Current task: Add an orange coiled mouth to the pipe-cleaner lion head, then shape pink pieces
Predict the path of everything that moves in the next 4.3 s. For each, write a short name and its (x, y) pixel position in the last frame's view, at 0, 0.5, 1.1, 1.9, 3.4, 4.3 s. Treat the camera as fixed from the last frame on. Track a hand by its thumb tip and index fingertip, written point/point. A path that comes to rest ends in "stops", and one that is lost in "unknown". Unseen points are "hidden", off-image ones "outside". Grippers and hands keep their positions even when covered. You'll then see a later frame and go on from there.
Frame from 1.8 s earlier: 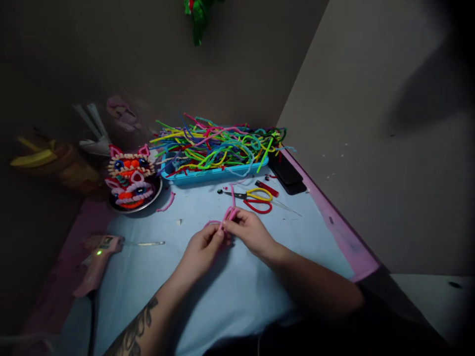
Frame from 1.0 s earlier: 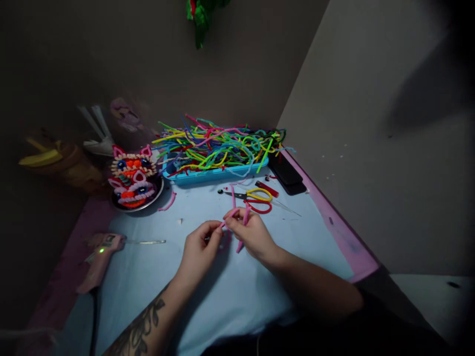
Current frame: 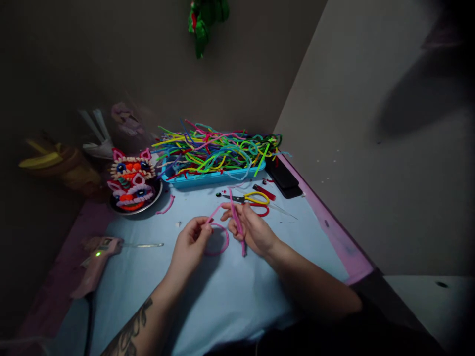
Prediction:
bunch of short pink pipe cleaners: (229, 215) (210, 226) (216, 223) (213, 225) (214, 225) (219, 230)
left hand: (218, 226)/(215, 224) (211, 221)/(208, 227) (218, 227)/(214, 223) (210, 220)/(208, 222) (216, 225)/(213, 227) (222, 229)/(217, 234)
right hand: (236, 206)/(225, 209) (215, 237)/(216, 231) (222, 227)/(218, 230) unknown

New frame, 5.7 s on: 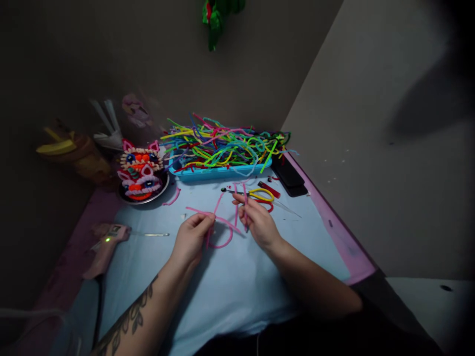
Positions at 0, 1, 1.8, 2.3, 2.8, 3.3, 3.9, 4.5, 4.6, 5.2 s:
bunch of short pink pipe cleaners: (218, 218) (225, 222) (220, 219) (218, 219) (211, 217) (213, 218) (221, 221) (231, 235) (231, 235) (220, 222)
pink pipe-cleaner ring: (220, 233) (220, 233) (220, 233) (220, 233) (220, 233) (220, 233) (223, 243) (227, 253) (232, 256) (227, 255)
left hand: (218, 214)/(214, 220) (229, 225)/(223, 228) (224, 219)/(218, 225) (220, 216)/(215, 225) (211, 213)/(208, 224) (213, 215)/(209, 221) (221, 222)/(217, 228) (233, 239)/(227, 244) (233, 236)/(226, 241) (222, 221)/(216, 226)
right hand: (243, 205)/(234, 197) (225, 225)/(227, 219) (223, 225)/(223, 220) (226, 222)/(225, 219) (226, 248)/(215, 249) (223, 248)/(219, 248) (225, 252)/(224, 249) (232, 215)/(235, 220) (234, 211)/(237, 216) (222, 248)/(217, 249)

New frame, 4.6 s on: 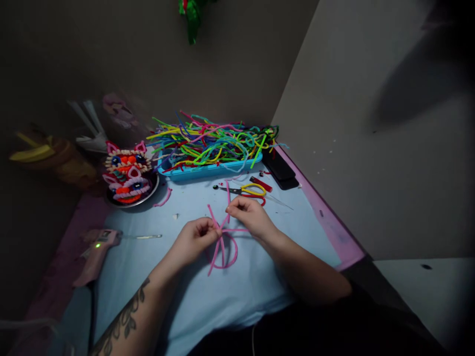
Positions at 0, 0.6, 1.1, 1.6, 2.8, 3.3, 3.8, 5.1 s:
bunch of short pink pipe cleaners: (222, 231) (211, 220) (217, 223) (217, 221) (214, 216) (215, 217) (215, 219) (226, 229)
left hand: (224, 233)/(218, 238) (213, 218)/(207, 224) (220, 226)/(216, 230) (220, 223)/(215, 228) (216, 220)/(213, 222) (217, 221)/(212, 227) (218, 222)/(213, 228) (228, 231)/(224, 233)
right hand: (224, 207)/(227, 213) (213, 245)/(208, 247) (218, 222)/(217, 227) (237, 201)/(220, 205) (215, 218)/(215, 221) (214, 219)/(219, 220) (213, 224)/(219, 220) (223, 215)/(228, 216)

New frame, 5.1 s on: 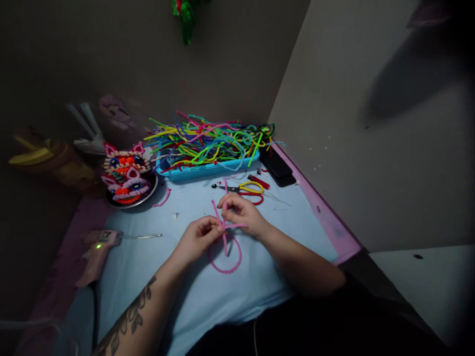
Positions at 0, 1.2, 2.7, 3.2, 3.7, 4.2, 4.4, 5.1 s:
bunch of short pink pipe cleaners: (224, 226) (223, 223) (218, 221) (216, 224) (210, 221) (213, 223) (212, 224) (206, 215)
left hand: (227, 228)/(223, 231) (227, 227)/(219, 227) (221, 225)/(210, 218) (219, 230)/(210, 221) (211, 224)/(205, 211) (217, 227)/(214, 224) (218, 226)/(214, 225) (210, 214)/(207, 218)
right hand: (221, 213)/(226, 214) (220, 205)/(226, 208) (231, 192)/(225, 192) (224, 209)/(220, 202) (216, 216)/(215, 219) (219, 214)/(218, 218) stops

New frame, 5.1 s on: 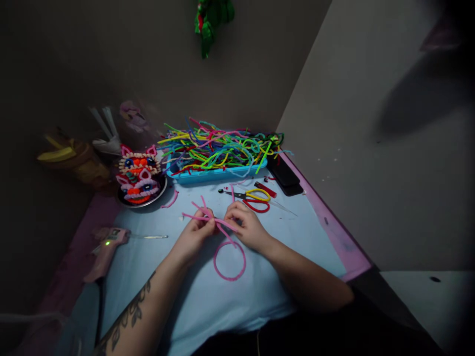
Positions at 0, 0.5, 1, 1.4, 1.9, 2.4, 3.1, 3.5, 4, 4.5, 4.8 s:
bunch of short pink pipe cleaners: (214, 220) (214, 221) (211, 220) (211, 220) (214, 221) (221, 226) (216, 218) (220, 221) (233, 204) stops
left hand: (218, 218)/(214, 222) (218, 221)/(214, 221) (217, 220)/(210, 224) (218, 221)/(212, 222) (216, 221)/(214, 220) (223, 227)/(221, 226) (218, 219)/(207, 210) (221, 220)/(212, 217) (231, 231)/(226, 235) (222, 223)/(219, 233) (218, 219)/(218, 226)
right hand: (225, 219)/(225, 226) (226, 220)/(227, 227) (224, 225)/(226, 233) (216, 236)/(219, 243) (226, 213)/(227, 214) (231, 204)/(235, 214) (224, 214)/(221, 217) (217, 224)/(222, 224) (232, 204)/(235, 208) stops

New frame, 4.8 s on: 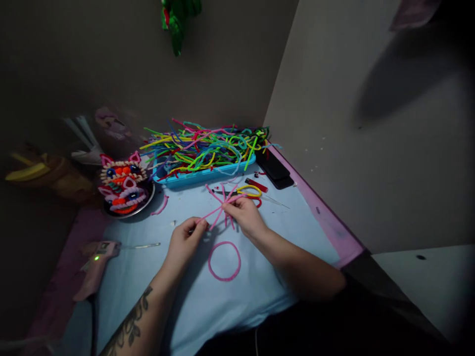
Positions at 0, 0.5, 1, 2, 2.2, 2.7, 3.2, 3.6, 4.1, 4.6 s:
bunch of short pink pipe cleaners: (223, 206) (218, 216) (220, 210) (219, 210) (212, 218) (210, 221) stops
left hand: (208, 221)/(209, 229) (195, 217)/(197, 230) (219, 229)/(217, 229) (223, 230)/(220, 234) (217, 225)/(213, 222) (216, 226)/(209, 223) (215, 225)/(212, 222) (217, 226)/(210, 223) (213, 223)/(207, 220) (211, 225)/(212, 223)
right hand: (221, 204)/(224, 208) (217, 216)/(222, 218) (217, 211)/(222, 213) (215, 210)/(221, 214) (211, 218)/(217, 219) (209, 221)/(213, 223) (209, 220)/(212, 223) (207, 223)/(212, 224) (209, 218)/(212, 219) (211, 222)/(208, 222)

